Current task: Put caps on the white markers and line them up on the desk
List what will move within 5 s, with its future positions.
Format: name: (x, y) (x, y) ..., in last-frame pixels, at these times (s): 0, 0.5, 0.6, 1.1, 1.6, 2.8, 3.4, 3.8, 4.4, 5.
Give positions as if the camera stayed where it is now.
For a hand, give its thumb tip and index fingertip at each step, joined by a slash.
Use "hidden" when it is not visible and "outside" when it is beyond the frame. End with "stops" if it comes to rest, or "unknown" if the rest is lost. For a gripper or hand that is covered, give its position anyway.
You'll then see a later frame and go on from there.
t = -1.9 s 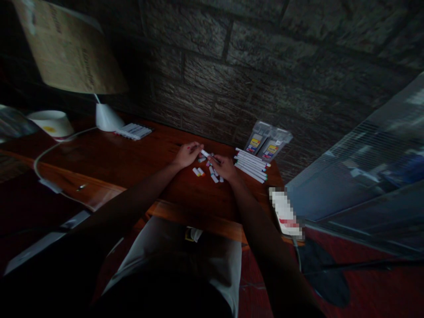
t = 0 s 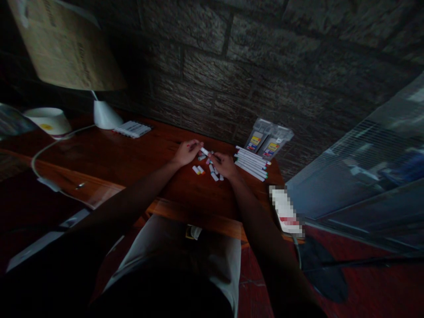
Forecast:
left hand: (204, 144)/(202, 149) (204, 144)/(202, 148) (204, 144)/(202, 148) (202, 143)/(202, 146) (204, 144)/(204, 143) (205, 143)/(205, 146) (206, 145)/(203, 152) stops

